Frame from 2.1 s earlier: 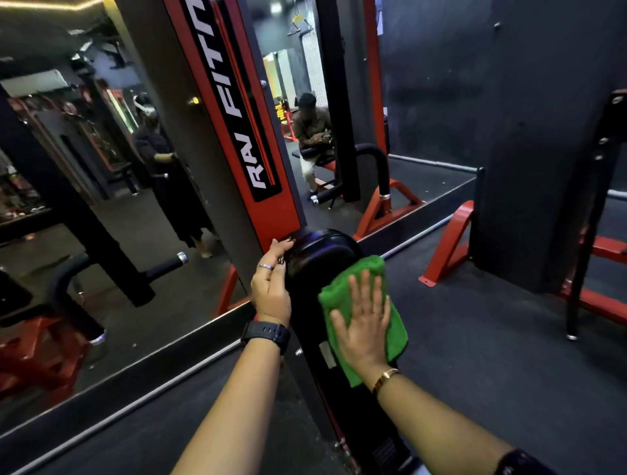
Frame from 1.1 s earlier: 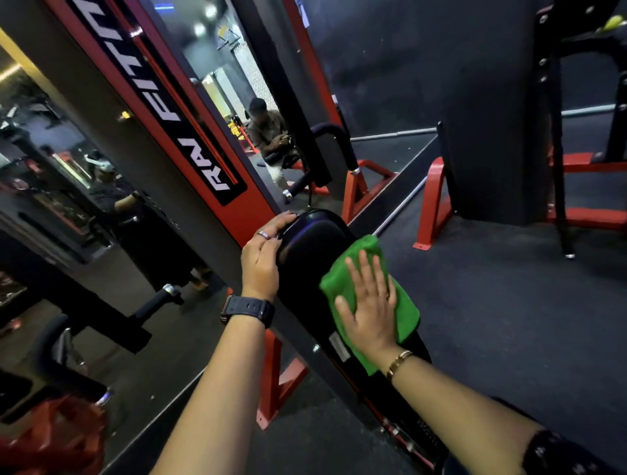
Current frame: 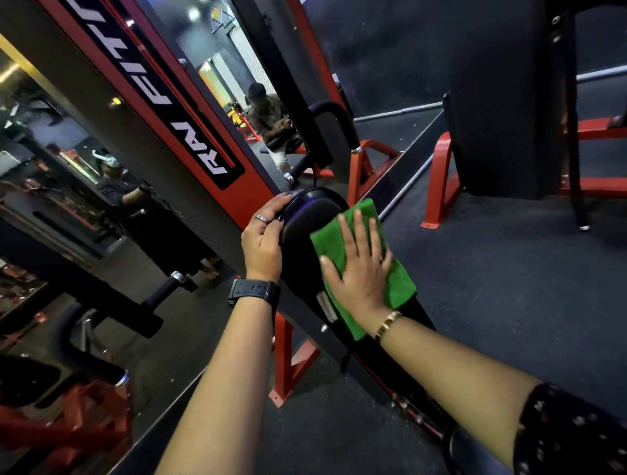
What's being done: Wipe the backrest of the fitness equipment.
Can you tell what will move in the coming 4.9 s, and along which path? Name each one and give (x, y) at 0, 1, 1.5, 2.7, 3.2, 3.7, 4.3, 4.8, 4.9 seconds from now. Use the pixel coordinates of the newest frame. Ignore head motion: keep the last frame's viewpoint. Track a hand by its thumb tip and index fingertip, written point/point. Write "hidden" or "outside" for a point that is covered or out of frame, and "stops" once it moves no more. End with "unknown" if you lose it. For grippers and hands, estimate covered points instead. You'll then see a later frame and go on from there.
green microfiber towel: (361, 266) (374, 293) (385, 293) (384, 303) (390, 315) (396, 307) (409, 323) (412, 311) (404, 317)
left hand: (281, 222)/(293, 199) (281, 222)/(292, 197) (281, 220)/(297, 191) (312, 214)/(328, 185) (312, 210)/(331, 183) (318, 215)/(343, 197) (358, 222)/(356, 213) (358, 219)/(369, 215) (358, 218)/(369, 215)
right hand: (316, 260)/(340, 213) (334, 273)/(354, 232) (350, 283)/(371, 242) (348, 287)/(377, 257) (373, 279)/(401, 261) (380, 273)/(403, 251) (390, 296)/(412, 273) (386, 290)/(410, 267) (372, 297)/(400, 272)

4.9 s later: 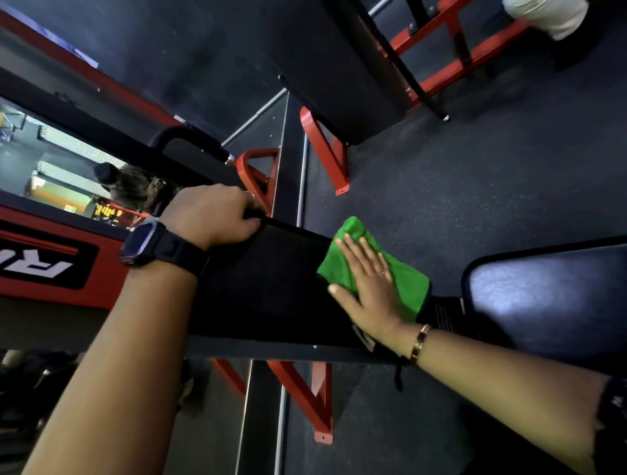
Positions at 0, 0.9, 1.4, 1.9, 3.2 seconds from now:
green microfiber towel: (373, 277) (367, 258) (351, 254) (339, 265) (284, 258)
left hand: (260, 214)/(270, 204) (260, 214)/(270, 207) (260, 213)/(270, 208) (259, 213)/(269, 206) (172, 269)/(173, 239)
right hand: (331, 282)/(340, 239) (346, 270)/(358, 229) (325, 274)/(327, 228) (300, 289)/(301, 237) (269, 307)/(251, 245)

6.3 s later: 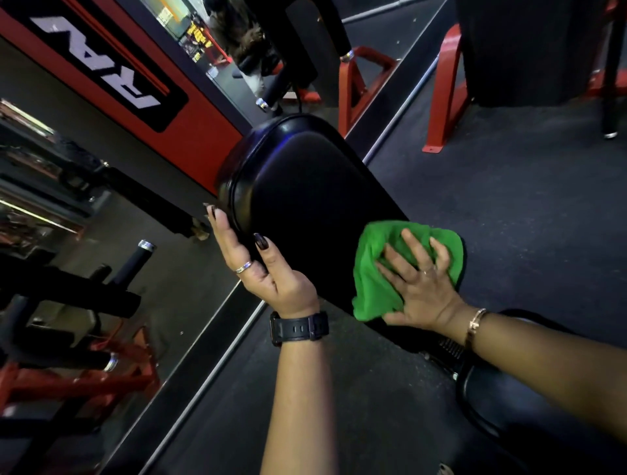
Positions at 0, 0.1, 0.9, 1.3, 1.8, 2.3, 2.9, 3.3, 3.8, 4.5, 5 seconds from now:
green microfiber towel: hidden (387, 261) (301, 184) (295, 192) (277, 218) (277, 239) (313, 264) (306, 273) (351, 298) (386, 315) (399, 322)

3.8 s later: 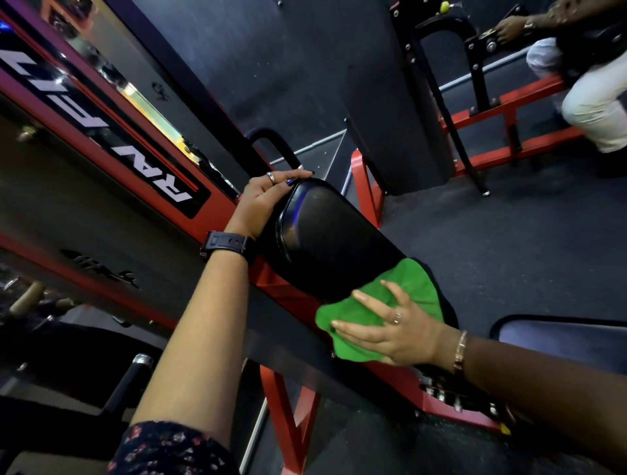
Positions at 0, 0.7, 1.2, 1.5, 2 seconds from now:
green microfiber towel: (382, 314) (412, 335) (424, 343) (436, 351) (438, 334)
left hand: (292, 186)/(308, 176) (328, 189)/(348, 196) (330, 187)/(346, 198) stops
right hand: (362, 332)/(333, 319) (397, 347)/(374, 343) (418, 356)/(390, 357) (418, 374)/(392, 368) (433, 343)/(406, 357)

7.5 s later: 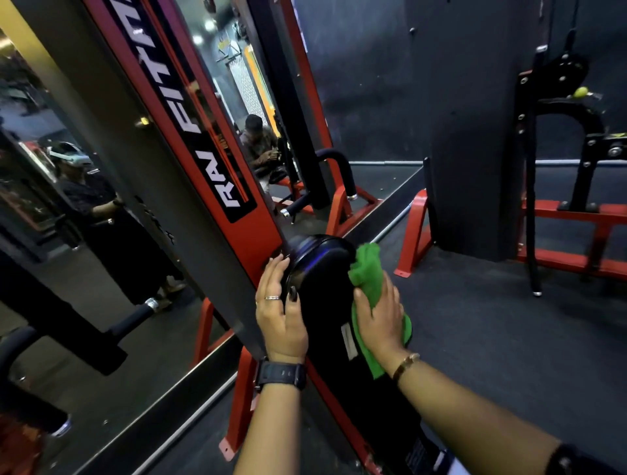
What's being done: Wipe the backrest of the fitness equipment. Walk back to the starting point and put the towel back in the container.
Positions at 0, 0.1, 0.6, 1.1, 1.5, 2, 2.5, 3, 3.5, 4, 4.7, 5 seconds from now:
green microfiber towel: (376, 309) (385, 331) (350, 334) (300, 280) (273, 333) outside outside hidden hidden hidden hidden hidden
left hand: (291, 285)/(286, 258) (294, 278)/(288, 256) (292, 278)/(289, 255) (277, 281)/(289, 278) (242, 314)/(262, 317) (197, 444)/(200, 431) outside outside unknown
right hand: (356, 290)/(376, 268) (366, 319)/(389, 297) (337, 300)/(378, 288) (270, 281)/(288, 226) (291, 306)/(312, 268) (292, 410)/(301, 406) outside unknown

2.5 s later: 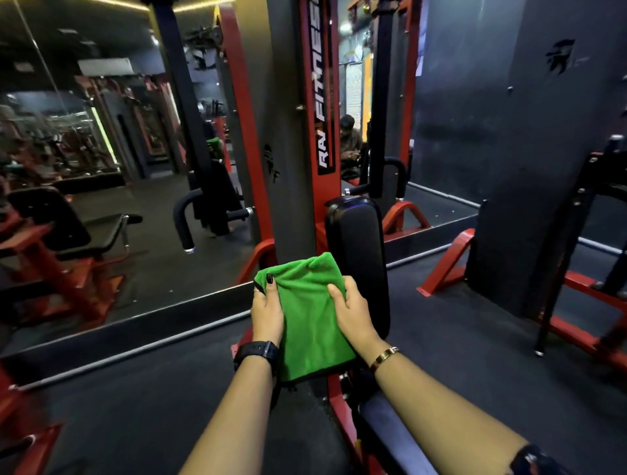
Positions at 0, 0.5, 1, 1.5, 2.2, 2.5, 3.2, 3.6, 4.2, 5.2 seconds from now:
green microfiber towel: (306, 316) (402, 438) hidden hidden hidden hidden hidden hidden hidden hidden
left hand: (270, 277)/(276, 280) (364, 364)/(361, 359) outside unknown
right hand: (332, 287)/(331, 289) (453, 422)/(456, 436) unknown

